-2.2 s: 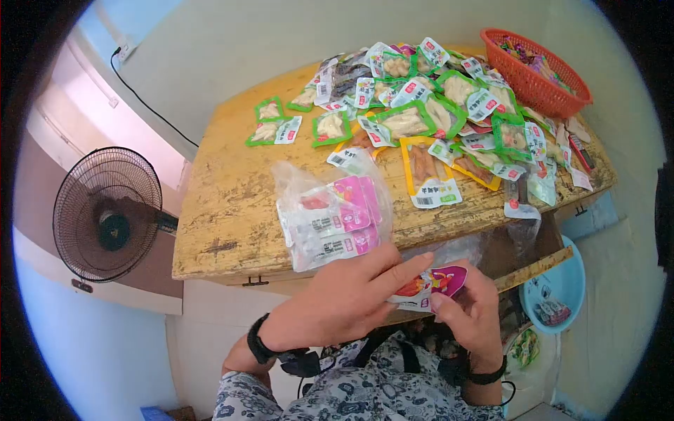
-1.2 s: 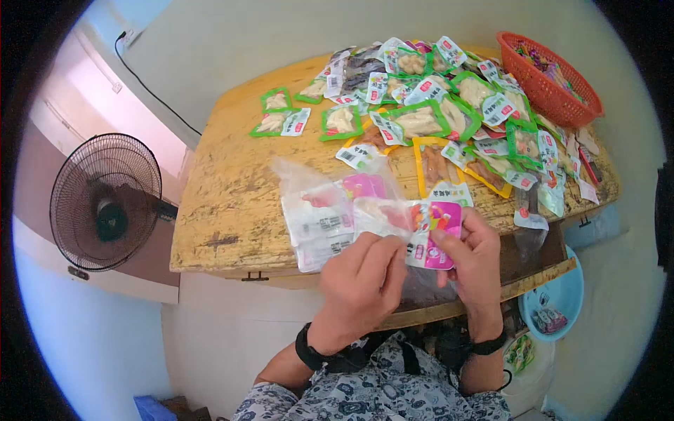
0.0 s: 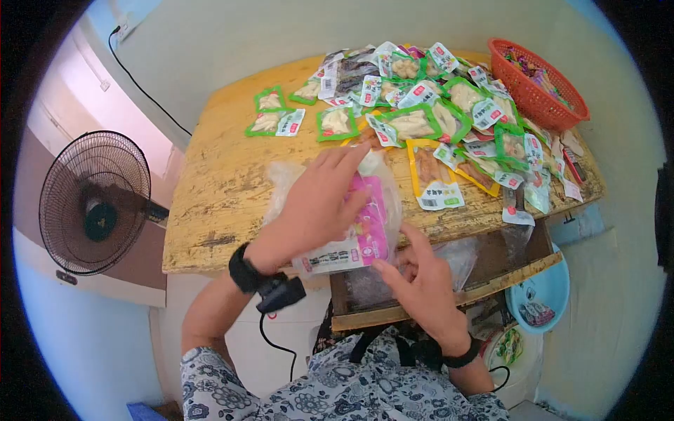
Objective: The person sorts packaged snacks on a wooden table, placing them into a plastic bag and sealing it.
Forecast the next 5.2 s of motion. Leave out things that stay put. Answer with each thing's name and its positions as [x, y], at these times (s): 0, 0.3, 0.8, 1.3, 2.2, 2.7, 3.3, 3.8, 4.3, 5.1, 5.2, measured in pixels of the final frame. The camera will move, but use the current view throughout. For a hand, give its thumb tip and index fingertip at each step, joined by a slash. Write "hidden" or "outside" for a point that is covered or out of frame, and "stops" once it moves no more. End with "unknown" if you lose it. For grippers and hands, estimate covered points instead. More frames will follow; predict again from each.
pink and white snack packet: [342, 246] [347, 240] [344, 161] [299, 197] [344, 170] [331, 175] [354, 185] [346, 177] hidden hidden hidden
clear zip bag with pink snack packets: [337, 214] [341, 218] [313, 167] [287, 129] [313, 131] [295, 147] [332, 147] [310, 143] [314, 143] [323, 154] [324, 154]
left hand: [366, 191]/[368, 146] [374, 175]/[372, 158] [240, 121]/[252, 114] [180, 68]/[199, 57] [214, 139]/[222, 123] [317, 230]/[316, 193] [319, 224]/[311, 182] [291, 204]/[289, 173] [319, 224]/[306, 182] [315, 243]/[322, 195] [312, 243]/[317, 196]
right hand: [378, 266]/[402, 225] [392, 252]/[400, 222] [388, 118]/[383, 106] [387, 12]/[383, 18] [343, 164]/[348, 147] [340, 151]/[357, 163] [372, 176]/[365, 155] [346, 200]/[361, 146] [351, 209]/[391, 124] [363, 217]/[358, 178] [363, 215]/[363, 176]

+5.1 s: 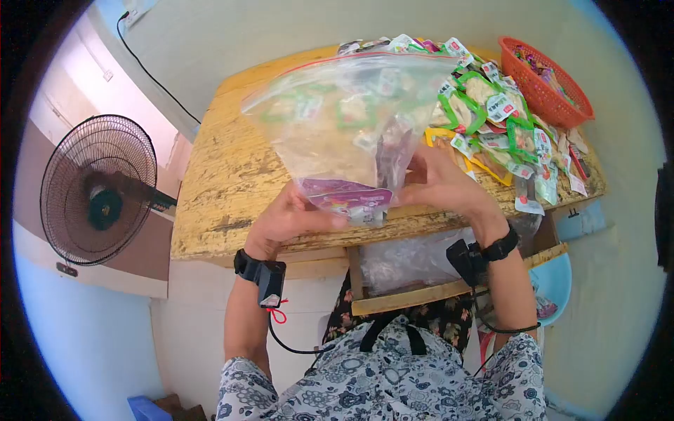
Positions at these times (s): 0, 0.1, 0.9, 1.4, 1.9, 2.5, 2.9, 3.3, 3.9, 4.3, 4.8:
clear zip bag with pink snack packets: [350, 137] [349, 137] [359, 121] [368, 134] [368, 125] [357, 134] [357, 134] [357, 135] [335, 99] [340, 113] [369, 129]
left hand: [343, 223]/[350, 176] [340, 223]/[345, 176] [358, 218]/[351, 182] [352, 193]/[346, 164] [319, 136]/[313, 111] [290, 80]/[299, 79] [304, 92]/[294, 92] [319, 103]/[307, 109] [297, 73]/[298, 60] [281, 64]/[284, 58] [264, 40]/[273, 41]
right hand: [391, 198]/[384, 161] [391, 196]/[388, 160] [403, 184]/[408, 140] [401, 188]/[397, 152] [420, 124]/[416, 105] [451, 64]/[443, 68] [427, 84]/[427, 87] [395, 87]/[405, 87] [417, 48]/[414, 38] [451, 45]/[453, 50] [472, 33]/[462, 37]

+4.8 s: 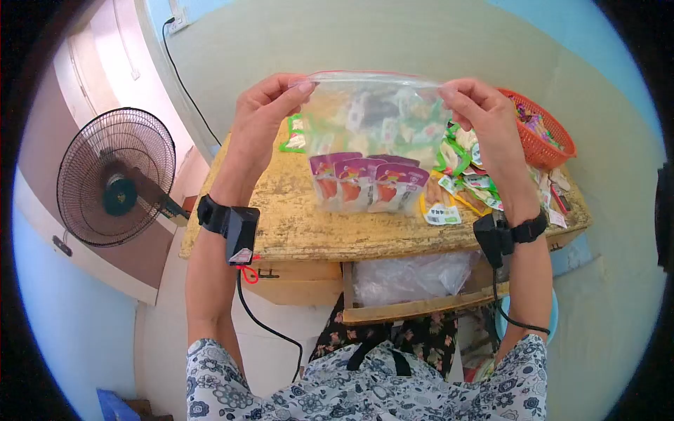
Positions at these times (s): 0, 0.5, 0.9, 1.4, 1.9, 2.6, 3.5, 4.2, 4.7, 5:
clear zip bag with pink snack packets: [372, 142] [375, 142] [374, 135] [380, 139] [381, 151] [381, 148] [377, 156] [370, 175] [377, 189] [378, 189]
left hand: [308, 84]/[312, 86] [308, 89]/[313, 91] [309, 86]/[314, 86] [308, 90]/[313, 89] [306, 93]/[317, 91] [363, 207]/[353, 177] [353, 218]/[350, 193] [346, 250]/[359, 216] [342, 226]/[351, 200] [339, 212]/[346, 189]
right hand: [448, 90]/[442, 93] [454, 92]/[447, 93] [457, 90]/[448, 90] [470, 93]/[460, 90] [409, 195]/[410, 165] [407, 188]/[404, 170] [393, 205]/[400, 173] [391, 245]/[381, 200] [397, 216]/[403, 187] [401, 209]/[406, 180]

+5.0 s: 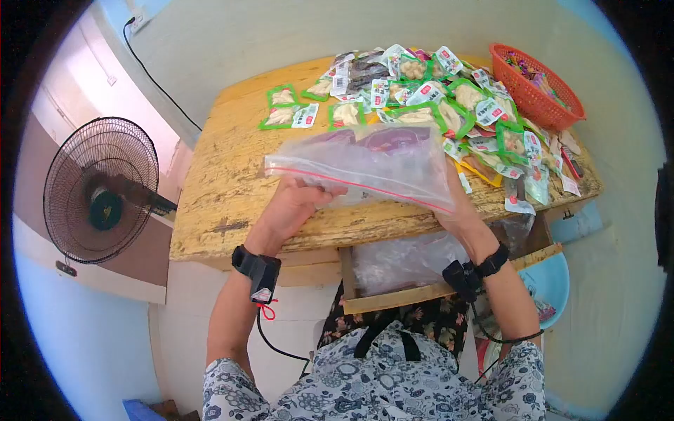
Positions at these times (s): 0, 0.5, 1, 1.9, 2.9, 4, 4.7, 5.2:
clear zip bag with pink snack packets: [369, 166] [364, 161] [352, 158] [343, 136] [341, 130] [329, 132] [330, 128] [334, 127]
left hand: [327, 195]/[333, 166] [363, 202]/[346, 179] [347, 185]/[335, 160] [351, 190]/[342, 164] [340, 197]/[336, 164] [271, 67]/[276, 66] [256, 71]/[255, 69] [253, 69]/[262, 66]
right hand: [399, 186]/[403, 149] [386, 194]/[393, 150] [388, 187]/[398, 144] [389, 67]/[389, 66] [357, 53]/[364, 59] [429, 52]/[433, 54] [446, 37]/[435, 44] [450, 39]/[436, 42]

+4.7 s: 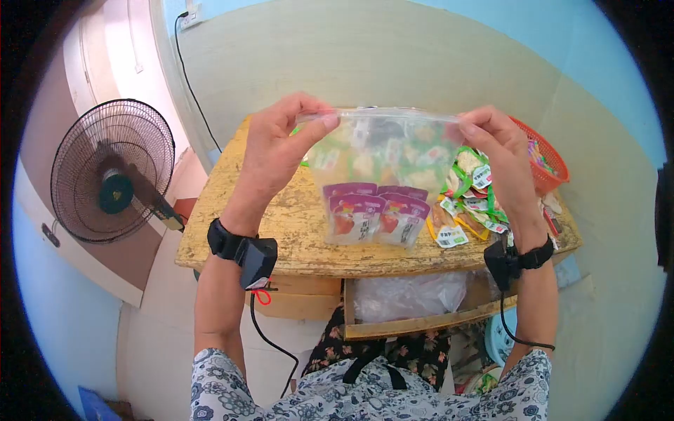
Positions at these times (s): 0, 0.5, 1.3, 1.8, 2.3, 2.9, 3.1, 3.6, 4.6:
clear zip bag with pink snack packets: [379, 176] [381, 176] [385, 177] [383, 193] [383, 214] [370, 223] [378, 219] [566, 256] [511, 350]
left hand: [334, 118]/[330, 115] [334, 116]/[337, 115] [336, 152]/[346, 139] [337, 162]/[337, 137] [356, 216]/[347, 197] [356, 243]/[348, 242] [355, 235]/[353, 219] [358, 228]/[351, 201] [375, 231]/[365, 205]
right hand: [468, 124]/[459, 127] [469, 124]/[459, 125] [445, 162]/[421, 163] [430, 177]/[435, 191] [419, 201]/[421, 218] [390, 219]/[400, 213] [394, 208]/[402, 211] [587, 266]/[580, 262] [513, 348]/[512, 351]

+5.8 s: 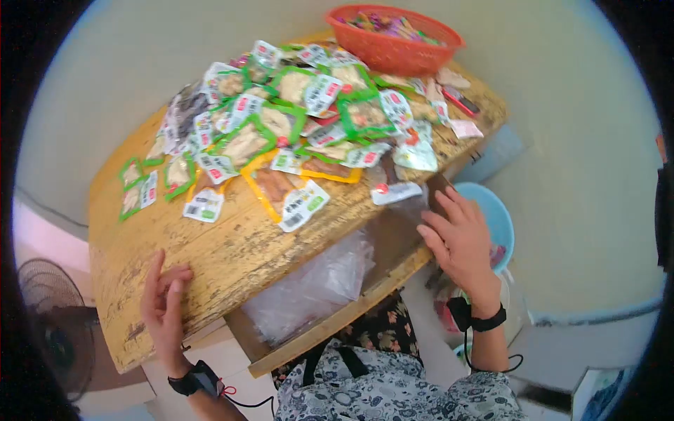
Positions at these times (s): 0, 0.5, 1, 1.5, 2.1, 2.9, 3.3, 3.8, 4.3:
empty clear zip bag: [411, 205] [412, 214] [342, 276] [285, 297] [281, 263] [169, 355] [166, 355] [164, 312] [187, 290]
left hand: [175, 283]/[160, 252] [166, 286]/[153, 262] [297, 340]/[285, 293] [196, 311]/[210, 298] [187, 291]/[191, 283] [135, 384]/[128, 360] [133, 361]/[129, 358] [149, 296]/[149, 299] [188, 278]/[187, 279]
right hand: [427, 227]/[433, 215] [414, 236]/[420, 232] [282, 338]/[258, 320] [335, 299]/[348, 222] [333, 233]/[360, 174] [153, 356]/[141, 335] [144, 353]/[139, 350] [169, 236]/[171, 238] [277, 131]/[269, 104]

